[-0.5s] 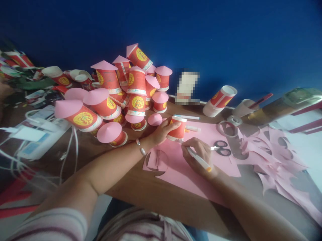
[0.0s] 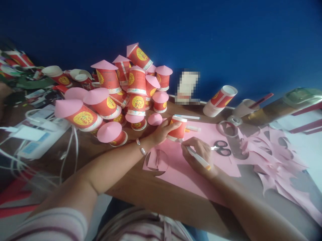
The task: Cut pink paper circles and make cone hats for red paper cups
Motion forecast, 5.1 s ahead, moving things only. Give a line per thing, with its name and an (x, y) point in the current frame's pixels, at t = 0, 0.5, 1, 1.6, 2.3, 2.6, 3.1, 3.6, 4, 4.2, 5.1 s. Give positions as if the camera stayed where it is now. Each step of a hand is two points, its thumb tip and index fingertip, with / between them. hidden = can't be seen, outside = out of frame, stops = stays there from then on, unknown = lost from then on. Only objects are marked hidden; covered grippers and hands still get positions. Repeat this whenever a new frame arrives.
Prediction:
right hand: (185, 143)/(183, 148) (184, 144)/(184, 148) (183, 149)/(182, 150) (180, 153)/(178, 153) (184, 144)/(184, 147) (184, 144)/(183, 146) (185, 145)/(185, 149) (184, 144)/(184, 148) (184, 144)/(184, 146) (185, 143)/(184, 146) (184, 145)/(183, 149)

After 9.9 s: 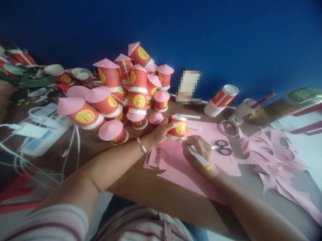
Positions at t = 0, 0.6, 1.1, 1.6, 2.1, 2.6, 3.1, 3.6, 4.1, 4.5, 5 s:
right hand: (186, 142)/(184, 147) (183, 148)/(183, 152) (181, 150)/(180, 152) (183, 147)/(183, 149) (184, 144)/(184, 147) (184, 144)/(183, 148) (184, 144)/(183, 147) (184, 143)/(183, 146) (185, 143)/(183, 147) stops

